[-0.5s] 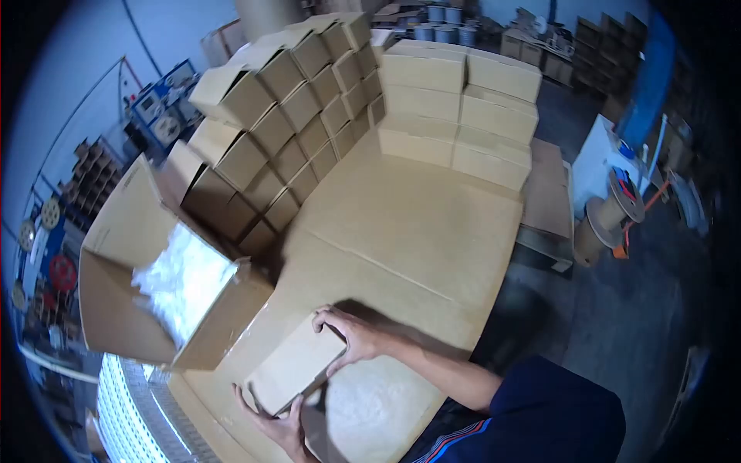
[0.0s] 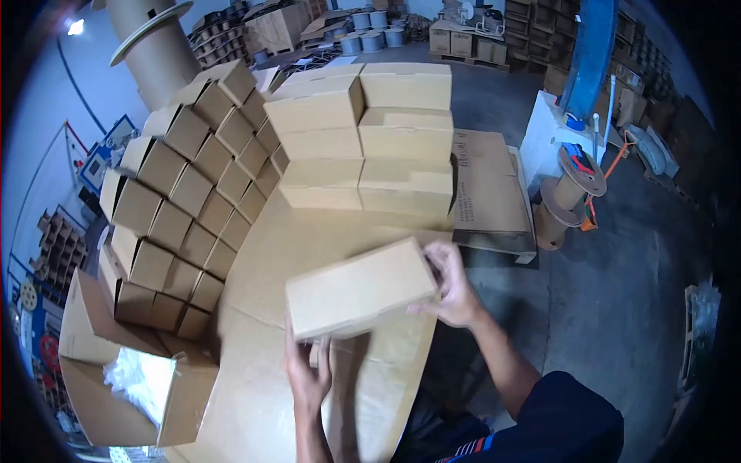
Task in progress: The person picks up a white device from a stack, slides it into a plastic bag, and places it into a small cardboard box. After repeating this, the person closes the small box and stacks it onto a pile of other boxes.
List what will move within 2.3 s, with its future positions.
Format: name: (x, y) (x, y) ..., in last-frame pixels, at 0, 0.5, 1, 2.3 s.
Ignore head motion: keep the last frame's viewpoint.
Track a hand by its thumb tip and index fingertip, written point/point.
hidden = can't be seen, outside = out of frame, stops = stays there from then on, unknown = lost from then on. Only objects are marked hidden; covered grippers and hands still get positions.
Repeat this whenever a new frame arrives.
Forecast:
small closed cardboard box: (360, 288) (412, 98) (406, 101) (330, 92)
small cardboard box with open flap: (131, 200) (131, 200) (131, 200) (146, 187)
left hand: (325, 339)/(289, 309) (356, 115)/(358, 82) (358, 112)/(352, 84) (104, 178)/(94, 196)
right hand: (408, 311)/(426, 247) (439, 110)/(453, 84) (442, 108)/(452, 84) (118, 229)/(106, 182)

